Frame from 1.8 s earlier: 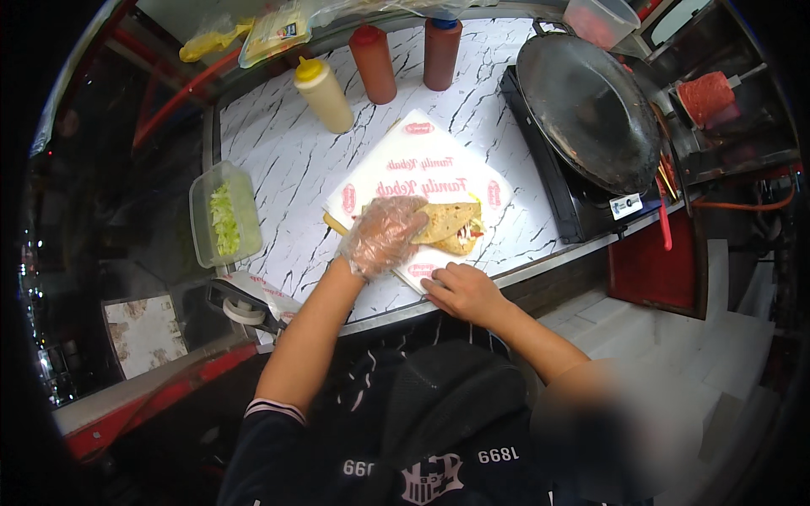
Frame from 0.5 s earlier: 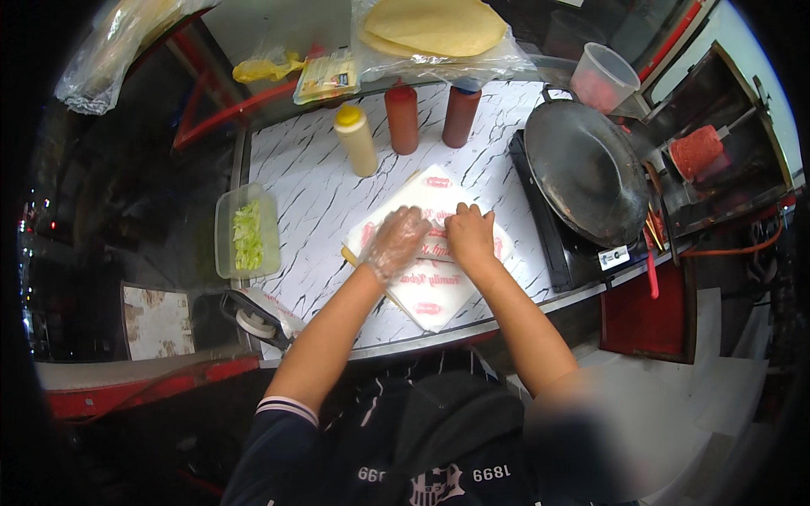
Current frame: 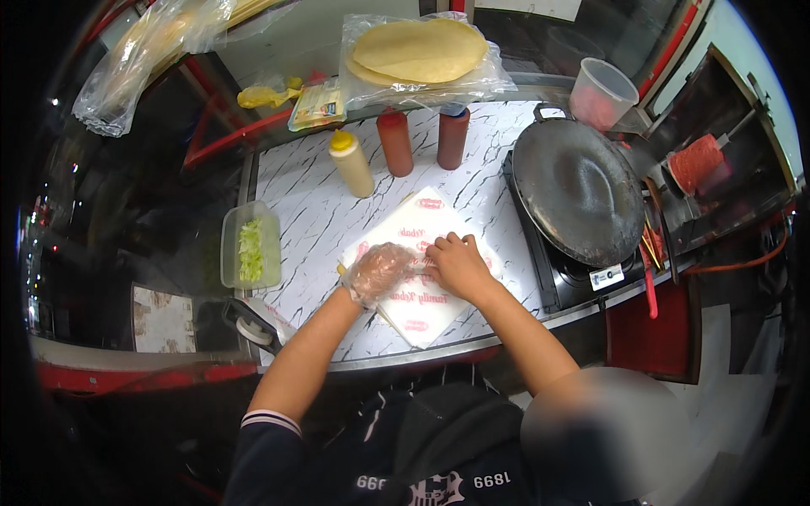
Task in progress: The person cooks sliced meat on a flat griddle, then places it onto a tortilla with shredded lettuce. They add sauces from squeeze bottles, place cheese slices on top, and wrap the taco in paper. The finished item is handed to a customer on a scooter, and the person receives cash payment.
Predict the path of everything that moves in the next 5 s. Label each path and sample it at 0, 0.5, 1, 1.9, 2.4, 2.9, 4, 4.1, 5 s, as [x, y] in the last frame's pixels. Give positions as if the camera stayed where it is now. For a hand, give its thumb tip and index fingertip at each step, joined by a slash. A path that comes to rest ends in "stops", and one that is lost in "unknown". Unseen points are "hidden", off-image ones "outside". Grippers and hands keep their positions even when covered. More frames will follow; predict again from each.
left hand: [409, 270]/[409, 260] [410, 244]/[404, 231] [368, 257]/[351, 236] [405, 221]/[411, 210] [418, 262]/[415, 239] [419, 263]/[412, 241] [351, 244]/[361, 260] [351, 244]/[361, 260] [355, 234]/[356, 229]
right hand: [427, 264]/[430, 251] [434, 259]/[428, 241] [429, 260]/[422, 236] [421, 262]/[412, 244] [425, 266]/[427, 245] [430, 263]/[435, 238] [417, 266]/[385, 248] [418, 266]/[386, 249] [420, 291]/[415, 273]

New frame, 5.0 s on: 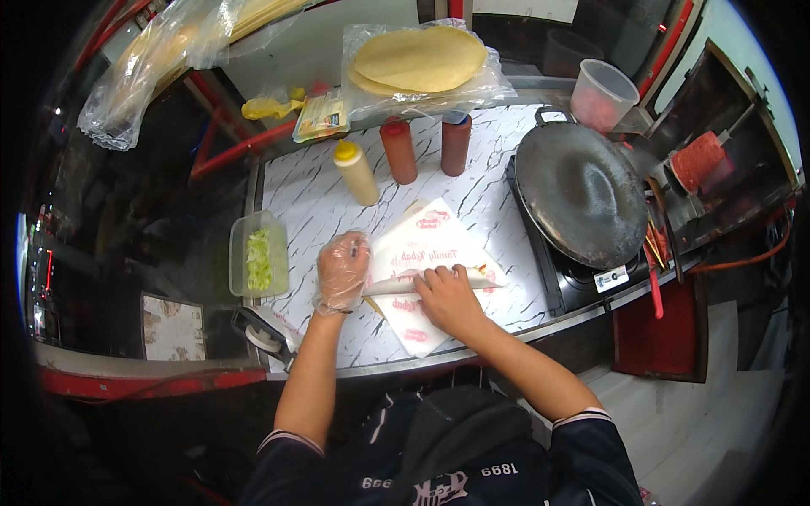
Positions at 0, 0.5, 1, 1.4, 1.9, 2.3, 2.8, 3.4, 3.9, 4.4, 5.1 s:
filled tortilla wrap: [433, 278] [432, 297] [437, 298] [436, 292] [428, 287] stops
cheese slice: hidden hidden hidden hidden hidden [325, 116] [325, 126] [376, 350] [478, 386] [483, 382] [434, 355]
clear plastic cheese wrapper: hidden hidden hidden hidden hidden [325, 116] [325, 126] [376, 350] [478, 386] [502, 377] [441, 353]
left hand: [361, 243]/[362, 238] [418, 306]/[420, 291] [416, 315]/[420, 302] [403, 283]/[402, 277] [395, 324]/[397, 314] [379, 349]/[380, 341] [353, 346]/[354, 339] [358, 360]/[366, 358] [448, 382]/[446, 376] [489, 391]/[482, 372] [438, 377]/[441, 360]
right hand: [426, 298]/[422, 280] [438, 355]/[433, 347] [442, 364]/[437, 355] [464, 366]/[457, 356] [460, 307]/[449, 293] [338, 141]/[337, 124] [343, 157]/[336, 146] [385, 355]/[401, 343] [494, 392]/[497, 384] [531, 331]/[530, 328] [452, 304]/[457, 305]

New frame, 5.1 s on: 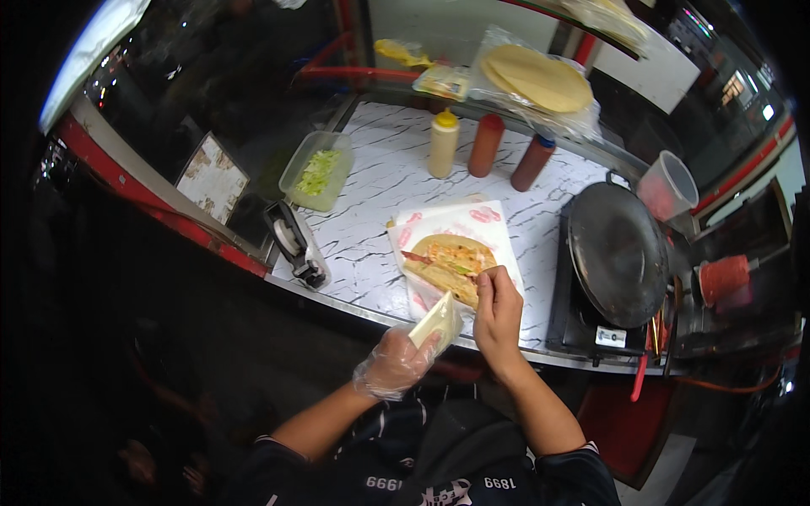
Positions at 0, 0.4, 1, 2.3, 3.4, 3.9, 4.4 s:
cheese slice: [434, 324] [404, 294] [384, 320] [354, 354] [437, 305] [446, 322] [453, 317]
clear plastic cheese wrapper: [443, 323] [391, 293] [372, 350] [350, 365] [441, 339] [458, 345] [457, 332]
left hand: [426, 346]/[438, 331] [389, 318]/[386, 314] [358, 355]/[342, 329] [338, 366]/[346, 347] [443, 316]/[446, 301] [442, 329]/[456, 316] [444, 329]/[459, 301]
right hand: [476, 281]/[480, 284] [398, 268]/[406, 268] [369, 320]/[379, 328] [387, 358]/[378, 321] [450, 334]/[460, 336] [457, 338]/[468, 339] [459, 331]/[467, 329]

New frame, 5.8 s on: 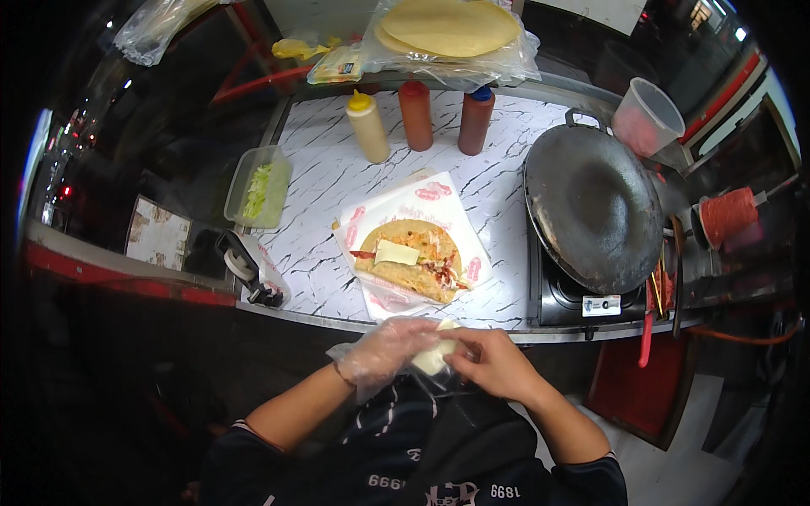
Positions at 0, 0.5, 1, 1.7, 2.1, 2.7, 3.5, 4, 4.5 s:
cheese slice: [434, 350] [422, 302] [409, 254] [409, 254] [409, 254] [409, 254] hidden hidden hidden
clear plastic cheese wrapper: [443, 369] [486, 353] [472, 385] hidden hidden hidden hidden hidden hidden
left hand: [429, 339]/[438, 330] [430, 278]/[416, 236] [367, 400]/[358, 384] [376, 474]/[369, 470] [330, 376]/[327, 367] [416, 223]/[415, 218] [395, 286]/[403, 274] [395, 291]/[400, 267] [406, 237]/[412, 232]
right hand: [452, 359]/[439, 335] [505, 364]/[490, 325] [494, 376]/[482, 367] [419, 328]/[424, 319] [445, 369]/[441, 353] [487, 392]/[490, 373] [421, 304]/[417, 296] [426, 275]/[425, 268] [433, 240]/[434, 239]

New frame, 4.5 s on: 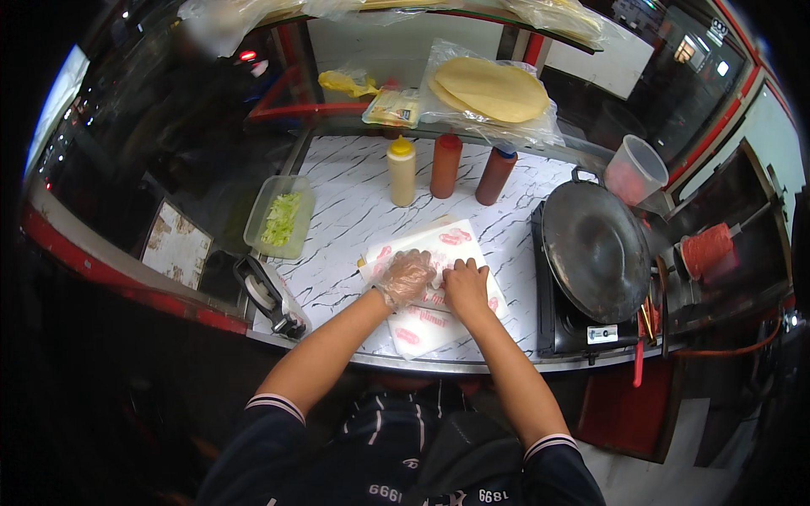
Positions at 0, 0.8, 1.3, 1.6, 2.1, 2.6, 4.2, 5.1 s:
printed kebab wrapping paper sheet: [437, 281] [434, 286] [434, 287] [437, 288] [438, 283] [435, 264] [393, 333] [266, 315]
left hand: [422, 278]/[427, 274] [421, 289]/[417, 279] [391, 292]/[385, 295] [380, 264]/[377, 273] [389, 282]/[408, 272] [405, 269]/[402, 257] [424, 372]/[418, 355] [289, 344]/[287, 327]
right hand: [447, 282]/[448, 282] [445, 286]/[450, 279] [433, 298]/[433, 275] [428, 297]/[403, 274] [437, 294]/[433, 280] [439, 275]/[440, 259] [402, 355]/[409, 331] [317, 330]/[325, 329]

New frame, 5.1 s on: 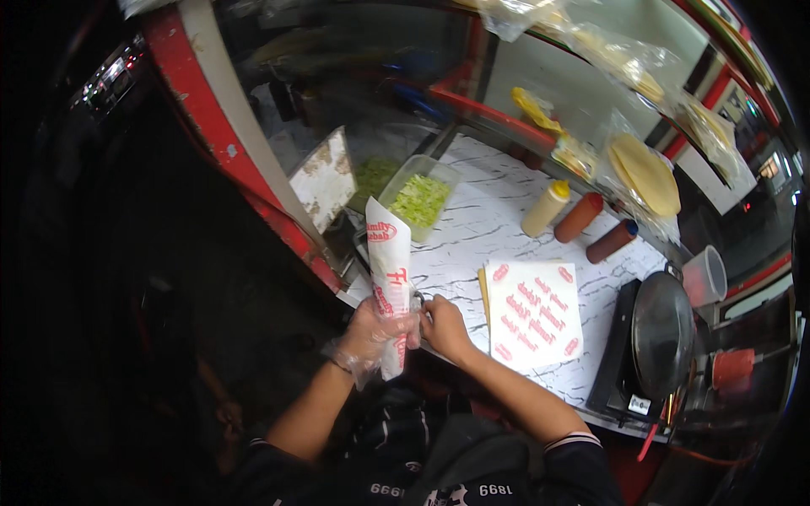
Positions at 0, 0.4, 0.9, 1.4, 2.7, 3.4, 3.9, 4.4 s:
printed kebab wrapping paper sheet: [390, 285] [419, 307] [353, 377] [379, 350] [559, 352] [549, 339] [527, 330] [530, 327]
black tape dispenser: [376, 259] [374, 257] [393, 274] [388, 264] [392, 275] stops
left hand: [418, 324]/[416, 306] [445, 336]/[434, 323] [391, 396]/[378, 377] [407, 378]/[397, 358] [564, 379]/[559, 359] [527, 349]/[539, 343] [502, 354]/[494, 357] [503, 344]/[494, 335]
right hand: [417, 314]/[423, 316] [418, 300]/[428, 293] [433, 283]/[428, 284] [431, 282]/[436, 281] [556, 375]/[566, 345] [536, 349]/[547, 335] [520, 365]/[517, 376] [519, 337]/[531, 319]

